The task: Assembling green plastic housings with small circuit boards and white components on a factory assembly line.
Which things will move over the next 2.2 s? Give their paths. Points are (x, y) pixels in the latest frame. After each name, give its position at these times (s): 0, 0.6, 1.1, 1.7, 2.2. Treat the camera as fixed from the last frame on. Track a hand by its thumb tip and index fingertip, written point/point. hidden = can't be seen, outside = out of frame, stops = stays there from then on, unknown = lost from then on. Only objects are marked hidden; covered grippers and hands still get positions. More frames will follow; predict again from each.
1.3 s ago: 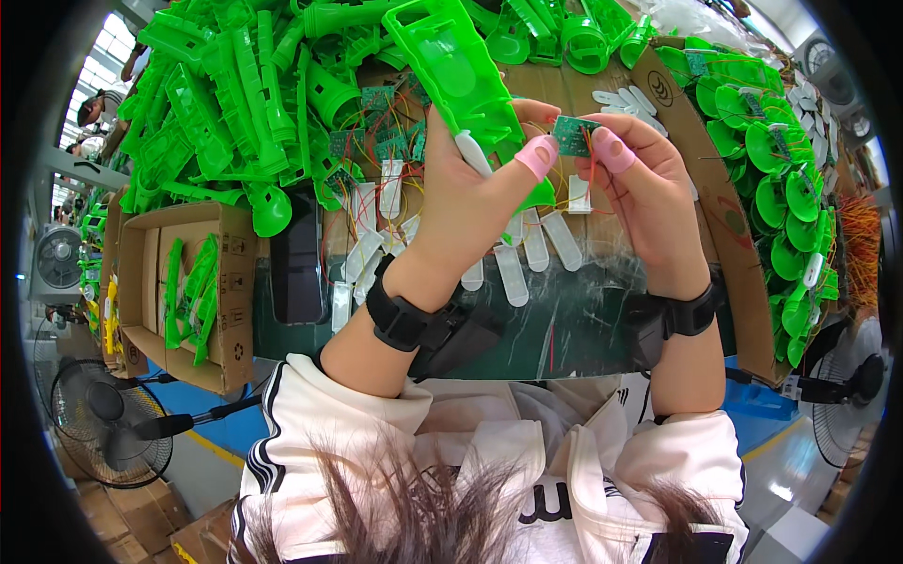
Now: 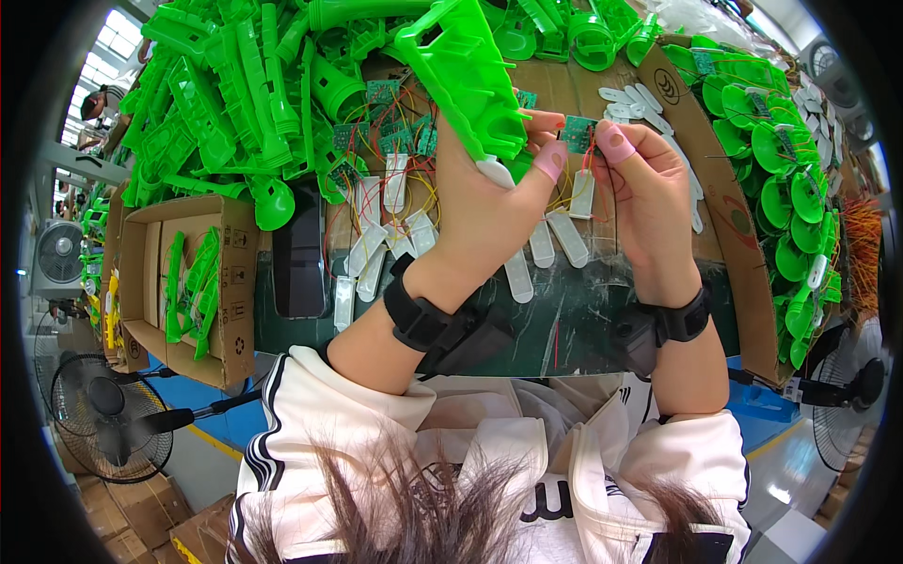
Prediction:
green plastic housing with white switch cover: (471, 87) (513, 124) (535, 110) (551, 102) (555, 104)
small green circuit board with wires: (577, 134) (558, 152) (554, 154) stops
left hand: (568, 148)/(512, 93) (475, 111)/(537, 99) (507, 113)/(527, 65) (504, 107)/(517, 67) (507, 115)/(518, 74)
right hand: (610, 131)/(598, 130) (594, 141)/(573, 136) (593, 146)/(571, 141) (585, 147)/(571, 154) (579, 148)/(570, 163)

